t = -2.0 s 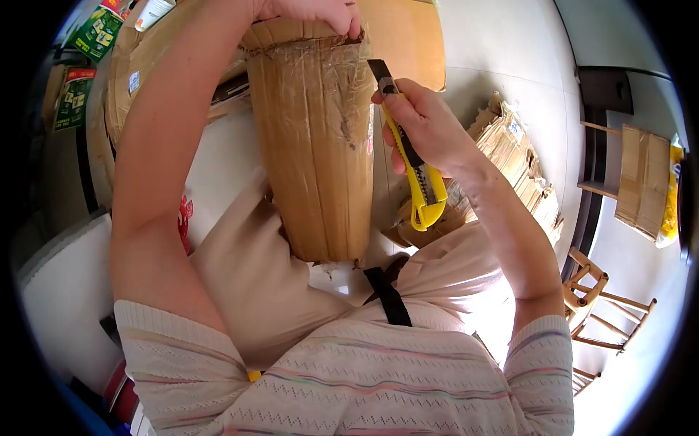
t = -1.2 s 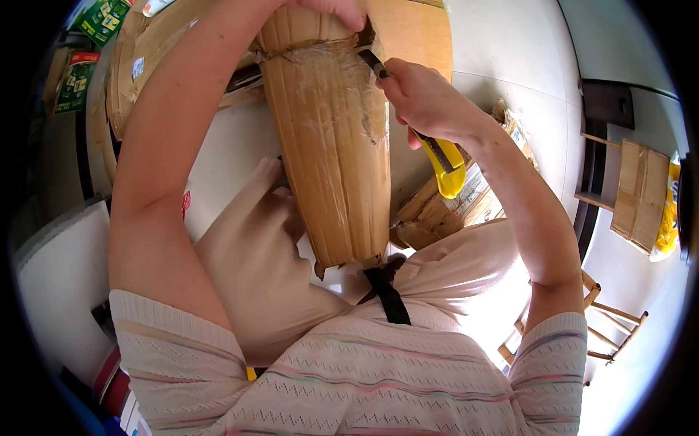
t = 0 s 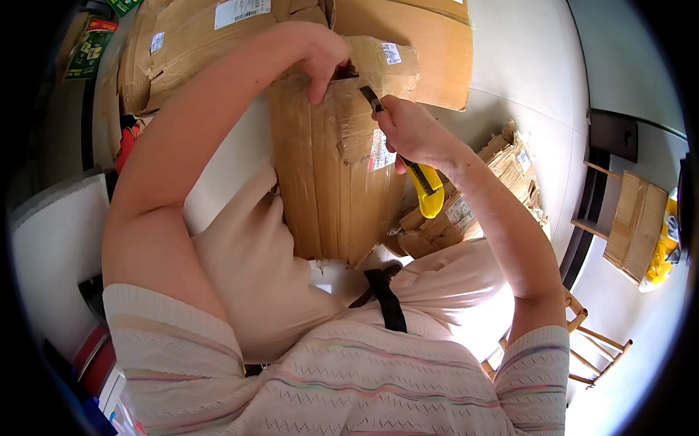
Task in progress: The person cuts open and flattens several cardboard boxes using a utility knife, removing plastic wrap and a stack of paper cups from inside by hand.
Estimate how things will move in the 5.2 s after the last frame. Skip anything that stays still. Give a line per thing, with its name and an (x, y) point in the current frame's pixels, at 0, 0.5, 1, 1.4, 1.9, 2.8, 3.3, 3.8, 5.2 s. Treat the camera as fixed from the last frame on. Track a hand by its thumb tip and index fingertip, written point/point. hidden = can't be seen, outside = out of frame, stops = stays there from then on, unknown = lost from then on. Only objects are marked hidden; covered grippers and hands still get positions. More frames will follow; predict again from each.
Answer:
yellow utility knife: (413, 163) (438, 175) (482, 191) (497, 177) (471, 229) (445, 227) (469, 188) (493, 142) (463, 274)
narrow taped cardboard box: (341, 158) (354, 167) (394, 178) (397, 181) (390, 179) (391, 174) (409, 141) (427, 106) (463, 62)
left hand: (310, 101)/(329, 76) (360, 101)/(371, 98) (430, 105)/(411, 97) (441, 94)/(428, 89) (438, 102)/(429, 100) (440, 105)/(434, 100) unknown
right hand: (379, 114)/(381, 124) (418, 129)/(413, 137) (471, 143)/(466, 153) (475, 130)/(468, 143) (447, 176)/(445, 189) (428, 185)/(424, 192) unknown

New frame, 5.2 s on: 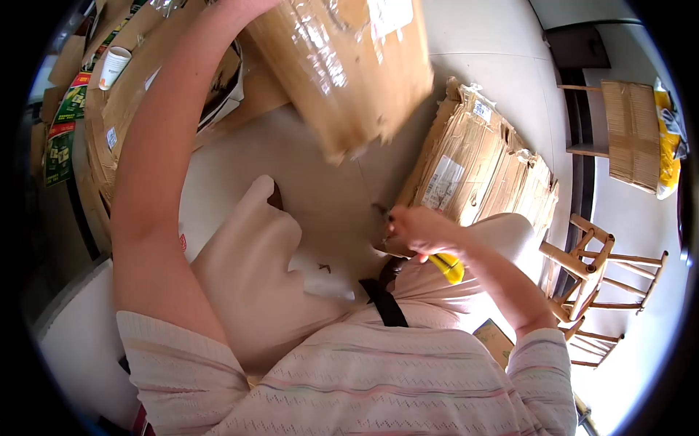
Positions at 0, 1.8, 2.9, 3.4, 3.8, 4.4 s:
yellow utility knife: (435, 256) (423, 187) (383, 94) (395, 95) (402, 113) (411, 158)
narrow taped cardboard box: (344, 54) (316, 100) (323, 118) (335, 128) (325, 130) (329, 119)
left hand: outside outside (329, 27)/(302, 31) (343, 127)/(345, 96) (314, 126)/(326, 100) (324, 120)/(333, 95)
right hand: (403, 218)/(403, 219) (396, 147)/(399, 144) (359, 89)/(377, 61) (369, 80)/(384, 63) (374, 85)/(386, 80) (366, 119)/(380, 130)

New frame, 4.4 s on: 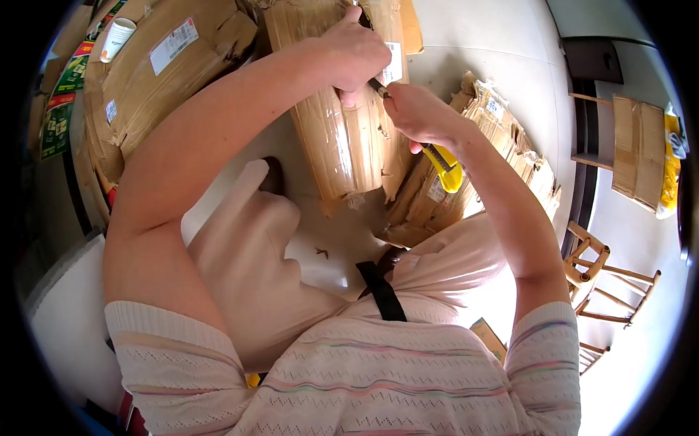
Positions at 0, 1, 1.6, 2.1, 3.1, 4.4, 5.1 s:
yellow utility knife: (429, 147) (410, 179) (444, 229) (411, 71) (444, 80) (428, 173) (411, 144)
narrow taped cardboard box: (347, 98) (355, 99) (376, 44) (375, 71) (377, 58) (371, 67) (362, 62)
left hand: (342, 98)/(354, 74) (350, 92)/(359, 84) (340, 40)/(337, 18) (347, 58)/(359, 59) (363, 49)/(379, 48) (360, 68)/(362, 68) (348, 100)/(352, 82)
right hand: (387, 102)/(399, 115) (376, 136)/(383, 139) (416, 185)/(422, 192) (383, 75)/(406, 52) (408, 57)/(431, 47) (402, 133)/(407, 130) (399, 132)/(402, 127)

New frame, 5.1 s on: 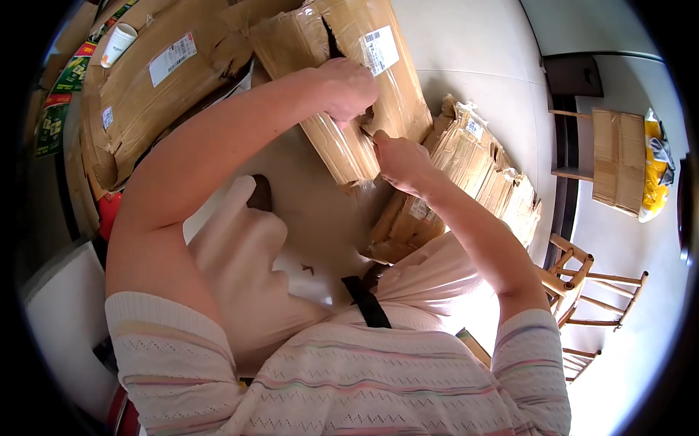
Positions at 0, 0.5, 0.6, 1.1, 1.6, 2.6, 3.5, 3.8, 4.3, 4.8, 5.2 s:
yellow utility knife: (393, 163) (408, 190) (422, 198) (396, 124) (379, 120) (474, 122) hidden hidden (570, 367) hidden hidden
narrow taped cardboard box: (349, 87) (344, 94) (345, 95) (342, 98) (333, 95) (357, 79) (555, 109) (606, 208) (592, 301) (488, 199) (490, 189)
left hand: (336, 122)/(340, 106) (330, 124)/(337, 106) (328, 124)/(335, 105) (340, 122)/(336, 104) (337, 121)/(332, 109) (270, 106)/(274, 95) (301, 42)/(304, 32) (353, 44)/(355, 39) (364, 53)/(369, 49) stops
right hand: (382, 152)/(385, 147) (390, 166)/(396, 163) (400, 159)/(407, 159) (368, 125)/(388, 97) (351, 128)/(364, 85) (443, 83)/(442, 71) (666, 200)/(659, 187) (664, 313)/(663, 302) (600, 333)/(608, 326) (449, 227)/(464, 208) (448, 215)/(463, 197)

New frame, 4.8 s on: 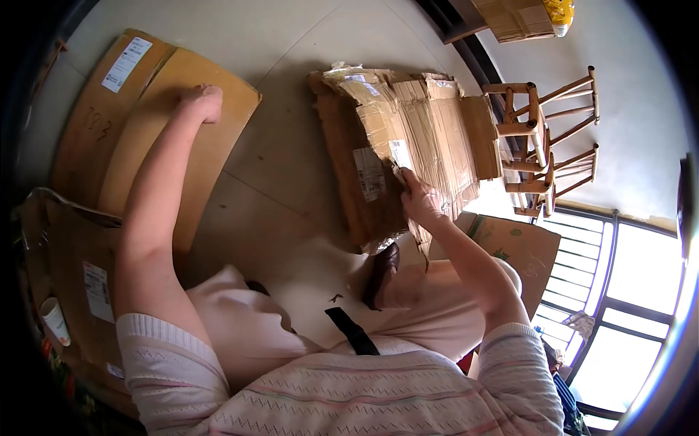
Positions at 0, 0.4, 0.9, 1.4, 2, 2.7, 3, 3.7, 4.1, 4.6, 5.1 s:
yellow utility knife: hidden hidden hidden (423, 179) (503, 148) (501, 118) (500, 109) (492, 114) (465, 127) (430, 149) (420, 142)
narrow taped cardboard box: (421, 142) (409, 127) (404, 142) (464, 154) (503, 133) (487, 120) (543, 108) (479, 117) (458, 122) (439, 131) (445, 140)
left hand: (207, 118)/(205, 107) (205, 122)/(204, 110) (202, 116)/(206, 109) (360, 144)/(359, 139) (395, 160)/(398, 133) (391, 161)/(394, 133) unknown
right hand: (408, 192)/(407, 166) (401, 189)/(400, 163) (362, 187)/(372, 158) (404, 172)/(399, 164) (502, 127)/(501, 127) (496, 100)/(489, 98) (490, 93)/(487, 94) (482, 99)/(477, 93) (458, 125)/(458, 112) (422, 145)/(414, 126) (424, 147)/(411, 129)

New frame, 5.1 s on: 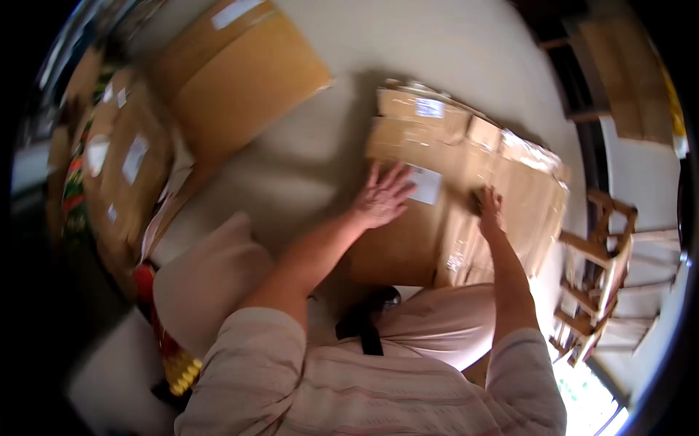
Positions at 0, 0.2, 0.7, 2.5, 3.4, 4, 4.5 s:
yellow utility knife: (484, 207) (488, 205) hidden (283, 178) (244, 180) (242, 182) (251, 209)
narrow taped cardboard box: (459, 196) (381, 218) (316, 263) stops
worn cardboard box with red-edged label: (133, 169) (133, 169) (133, 169) (240, 3) (295, 143) (310, 144) (305, 163)
left hand: (406, 209)/(413, 186) (393, 189)/(397, 173) (150, 156)/(149, 148) unknown
right hand: (485, 215)/(482, 189) (490, 214)/(484, 186) (496, 214)/(487, 183) (249, 135)/(265, 121) (213, 185)/(221, 130) (220, 194)/(218, 146) (235, 222)/(225, 179)

